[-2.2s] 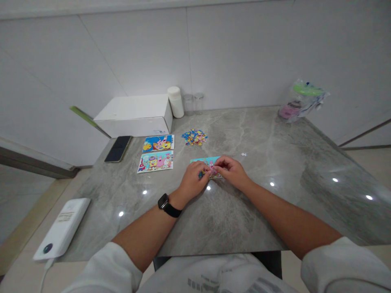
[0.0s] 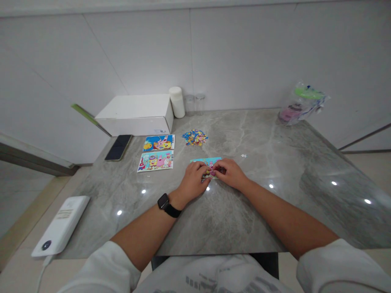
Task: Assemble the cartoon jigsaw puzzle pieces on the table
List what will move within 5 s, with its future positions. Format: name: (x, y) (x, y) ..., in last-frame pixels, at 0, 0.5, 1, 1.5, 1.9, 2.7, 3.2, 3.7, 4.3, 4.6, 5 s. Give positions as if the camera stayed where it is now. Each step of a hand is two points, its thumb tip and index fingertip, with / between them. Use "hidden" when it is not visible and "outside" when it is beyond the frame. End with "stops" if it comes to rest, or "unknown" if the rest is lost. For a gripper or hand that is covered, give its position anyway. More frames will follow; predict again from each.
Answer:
white jigsaw piece: (244, 155) (244, 155) (244, 155) (244, 155) (244, 155) (240, 159) (217, 161) (211, 166) (210, 169) (210, 170) (222, 159)
left hand: (209, 179)/(212, 171) (209, 179)/(212, 171) (209, 179)/(214, 174) (209, 179)/(215, 174) (208, 177)/(212, 174) (208, 176)/(213, 173) (209, 172)/(211, 168) (208, 170)/(208, 170) stops
right hand: (213, 172)/(212, 171) (214, 170)/(213, 170) (219, 169)/(213, 171) (220, 169)/(211, 171) (228, 162)/(219, 160) (242, 159)/(242, 160) (218, 163)/(218, 162) (214, 169)/(213, 166) (212, 172)/(210, 167) (213, 173)/(209, 170) (224, 162)/(223, 159)

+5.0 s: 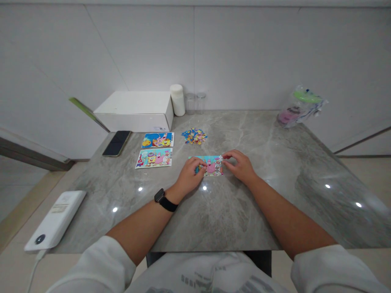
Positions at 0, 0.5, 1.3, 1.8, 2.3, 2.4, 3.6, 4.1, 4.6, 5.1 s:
left hand: (205, 167)/(207, 167) (209, 176)/(213, 171) (209, 179)/(214, 174) (208, 179)/(214, 174) (208, 179)/(214, 174) (209, 179)/(214, 174) (209, 179)/(214, 174) (202, 166)/(201, 157) (191, 177)/(192, 164) (193, 175)/(196, 165)
right hand: (222, 161)/(222, 158) (222, 163)/(220, 160) (219, 168)/(215, 164) (219, 168)/(215, 166) (218, 168)/(215, 167) (218, 168)/(216, 167) (223, 167)/(216, 171) (220, 165)/(215, 159) (218, 170)/(214, 162) (223, 174)/(217, 163)

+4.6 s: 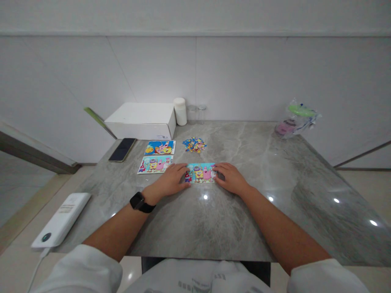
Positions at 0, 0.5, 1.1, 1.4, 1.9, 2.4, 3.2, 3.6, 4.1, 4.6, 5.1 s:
assembled turquoise cartoon jigsaw puzzle: (200, 173) (204, 173) (242, 168) (253, 161) (254, 155) stops
left hand: (189, 184)/(191, 172) (191, 182)/(194, 172) (231, 176)/(233, 169) (245, 169)/(246, 162) (248, 163)/(248, 155) (248, 163)/(248, 155) (222, 167)/(222, 162) (196, 169)/(199, 172) (197, 170)/(196, 177) stops
right hand: (215, 178)/(211, 170) (220, 182)/(215, 171) (259, 178)/(252, 169) (268, 169)/(262, 161) (264, 162)/(263, 154) (264, 162)/(263, 155) (269, 162)/(270, 153) (271, 159)/(272, 151) (207, 173)/(202, 167) (196, 148)/(196, 140) (187, 151)/(185, 143)

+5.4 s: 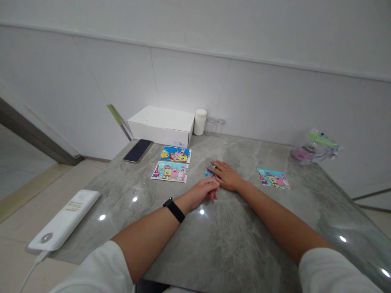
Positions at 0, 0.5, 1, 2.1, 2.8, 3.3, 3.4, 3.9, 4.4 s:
pile of loose jigsaw pieces: (212, 171) (223, 176) (221, 176) (225, 175) stops
left hand: (221, 185)/(216, 191) (213, 190)/(214, 178) (221, 202)/(223, 185) (222, 181)/(218, 168) (178, 182)/(178, 166) (170, 184)/(172, 171) (169, 183)/(171, 172) (168, 181)/(171, 173) (167, 180)/(172, 173)
right hand: (213, 179)/(207, 168) (228, 177)/(224, 169) (225, 186)/(220, 175) (225, 182)/(225, 170) (233, 178)/(232, 166) (197, 168)/(194, 161) (187, 164)/(185, 156) (179, 162)/(177, 157) (179, 157)/(179, 157)

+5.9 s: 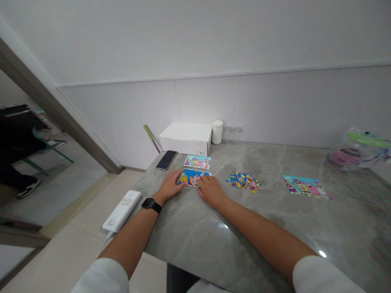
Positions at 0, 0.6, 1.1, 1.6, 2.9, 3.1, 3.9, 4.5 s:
left hand: (186, 183)/(184, 172) (187, 183)/(186, 173) (187, 182)/(186, 172) (186, 181)/(184, 171) (224, 174)/(226, 175) (234, 187)/(236, 189) (239, 197)/(242, 184) (231, 187)/(232, 183)
right hand: (199, 189)/(196, 182) (203, 187)/(202, 181) (205, 185)/(203, 181) (204, 186)/(203, 184) (252, 168)/(246, 165) (259, 180)/(253, 177) (248, 188)/(244, 177) (247, 188)/(241, 183)

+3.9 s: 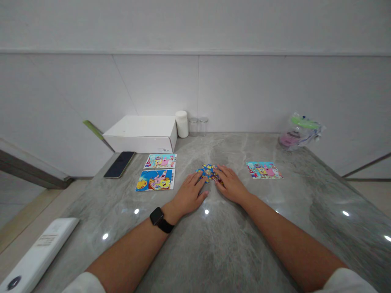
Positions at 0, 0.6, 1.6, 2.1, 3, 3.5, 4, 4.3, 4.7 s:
blue jigsaw piece: hidden hidden hidden hidden (208, 184) (205, 184) (194, 184) (188, 187) (189, 190)
left hand: (207, 194)/(209, 179) (198, 185)/(199, 179) (195, 183)/(195, 180) (196, 184)/(198, 184) (204, 183)/(205, 183) (205, 183)/(204, 186) (192, 183)/(191, 185) (189, 188)/(187, 190) (186, 192)/(188, 188)
right hand: (216, 181)/(212, 170) (215, 181)/(209, 177) (213, 186)/(206, 180) (213, 185)/(205, 179) (212, 185)/(208, 183) (210, 188)/(206, 187) (215, 180)/(211, 181) (215, 180)/(212, 180) (218, 176)/(215, 172)

